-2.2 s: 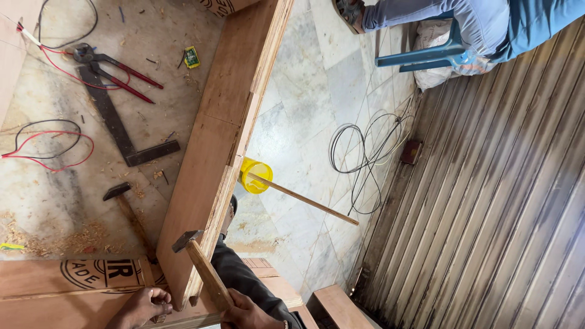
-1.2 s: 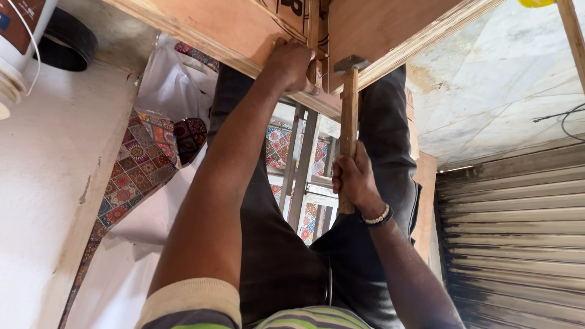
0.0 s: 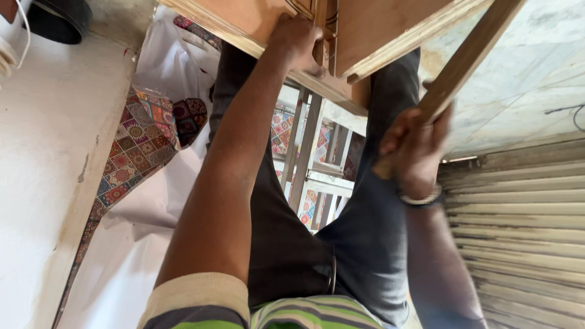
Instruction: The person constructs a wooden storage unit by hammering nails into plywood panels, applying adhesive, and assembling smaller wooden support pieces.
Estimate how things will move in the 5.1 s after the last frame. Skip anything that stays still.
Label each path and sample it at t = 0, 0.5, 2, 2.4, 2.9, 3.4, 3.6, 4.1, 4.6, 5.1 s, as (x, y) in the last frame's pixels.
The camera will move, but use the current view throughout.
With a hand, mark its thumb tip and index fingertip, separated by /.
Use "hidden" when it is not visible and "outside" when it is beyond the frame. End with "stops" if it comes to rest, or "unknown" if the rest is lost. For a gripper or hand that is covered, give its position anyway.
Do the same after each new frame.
hammer with light wooden handle: (462, 64) (369, 100) (429, 69) (352, 110) (439, 62) (352, 136) (343, 144) (337, 134) (335, 87) (340, 98)
long plywood panel with notched corner: (388, 26) (388, 26) (388, 26) (388, 26) (388, 26) (388, 26) (388, 26) outside outside (400, 10)
left hand: (320, 82)/(313, 40) (322, 80)/(316, 38) (316, 80)/(310, 38) (313, 81)/(307, 42) (313, 83)/(307, 42) (318, 72)/(307, 29) (312, 69)/(308, 35) (386, 46)/outside (391, 29)/outside outside
right hand: (421, 114)/(393, 126) (368, 129)/(365, 136) (389, 114)/(378, 112) (372, 126)/(360, 130) (394, 118)/(382, 111) (354, 155)/(335, 155) (350, 156)/(332, 149) (340, 151)/(326, 149) (343, 133)/(323, 135) (342, 109)/(327, 107)

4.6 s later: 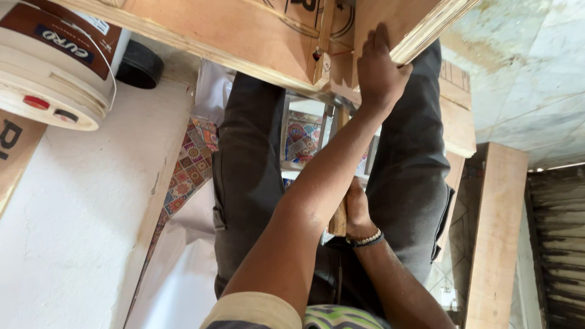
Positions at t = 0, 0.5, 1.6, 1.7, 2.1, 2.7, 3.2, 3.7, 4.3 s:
hammer with light wooden handle: (341, 128) (347, 137) (293, 157) (288, 153) (290, 151) (297, 146) (289, 141) (303, 133) (372, 126)
long plywood panel with notched corner: (407, 20) (389, 57) stops
left hand: (408, 63)/(379, 24) (344, 28)/(337, 9) (336, 113)/(326, 71) (344, 111)/(334, 69) (349, 110)/(345, 82) (343, 105)/(341, 83) (339, 99)/(339, 74) (346, 101)/(344, 61) (342, 102)/(342, 59)
right hand: (351, 172)/(330, 174) (348, 149)/(332, 148) (335, 158)/(332, 162) (335, 153)/(332, 158) (332, 154)/(331, 157) (326, 159)/(328, 160) (320, 153)/(324, 153) (350, 163)/(365, 137) (413, 142)/(401, 147)

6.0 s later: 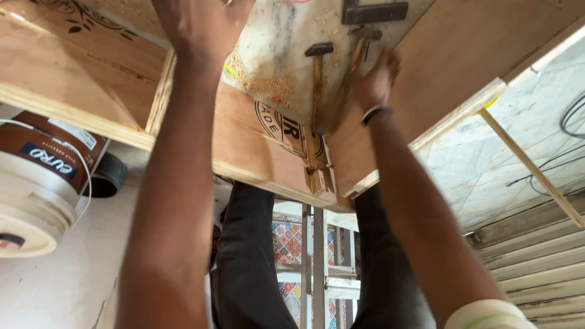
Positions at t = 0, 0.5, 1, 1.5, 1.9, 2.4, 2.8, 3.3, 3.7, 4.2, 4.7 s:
hammer with light wooden handle: (348, 80) (312, 55) stops
red-handled pincers: hidden hidden (331, 101) (344, 104) (343, 106) (343, 111) (342, 111) (334, 106) (335, 108) (338, 112) (348, 121)

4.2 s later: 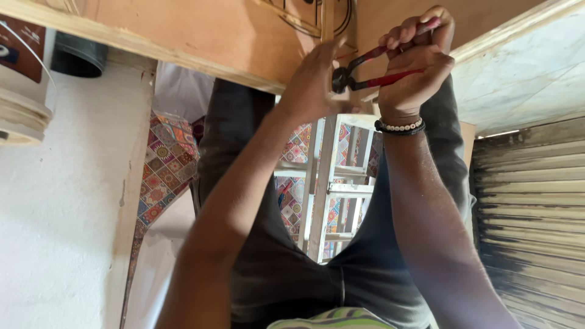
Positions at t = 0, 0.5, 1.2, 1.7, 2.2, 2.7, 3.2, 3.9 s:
hammer with light wooden handle: outside outside outside outside outside outside outside (483, 6)
red-handled pincers: (379, 68) (389, 83) (389, 87) (387, 72) (377, 119) outside outside outside
left hand: (355, 108)/(343, 38) (403, 70)/(406, 43) (411, 76)/(410, 45) (409, 68)/(393, 52) (402, 107)/(400, 97) unknown
right hand: (455, 47)/(427, 21) (470, 92)/(444, 58) (464, 95)/(447, 55) (471, 13)/(440, 23) (437, 132)/(429, 131) outside outside (469, 35)/(463, 3)

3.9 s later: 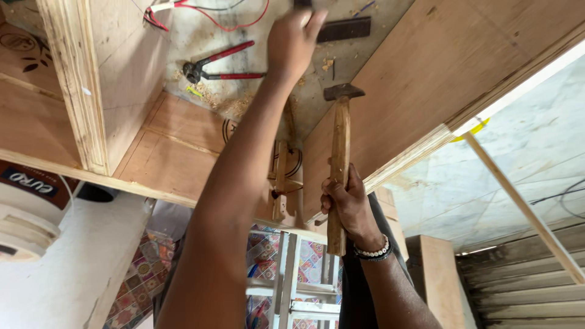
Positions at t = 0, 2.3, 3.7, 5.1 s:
hammer with light wooden handle: (340, 164) (342, 143) (366, 187) (338, 207)
left hand: (320, 16)/(307, 29) (311, 169)/(312, 167) (309, 168)/(307, 166) (307, 173)/(296, 171)
right hand: (327, 181)/(328, 164) (345, 149)/(341, 126) (360, 228)/(359, 224) (350, 222)/(349, 215)

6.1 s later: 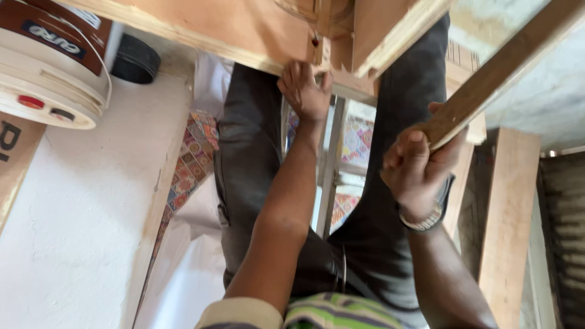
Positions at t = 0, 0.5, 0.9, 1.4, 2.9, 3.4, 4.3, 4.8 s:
hammer with light wooden handle: (489, 82) (357, 120) (352, 118) (478, 78) (362, 120) (427, 119) (402, 102) (410, 96)
left hand: (328, 71)/(311, 66) (326, 70)/(312, 67) (327, 71)/(313, 66) (325, 76)/(311, 73) (330, 80)/(319, 79) (336, 81)/(316, 75) (343, 70)/(327, 94) (302, 57)/(325, 51)
right hand: (395, 135)/(398, 127) (369, 143)/(373, 132) (363, 145)/(369, 134) (400, 139)/(392, 129) (387, 139)/(381, 142) (424, 139)/(424, 148) (400, 129)/(400, 130) (401, 134)/(403, 131)

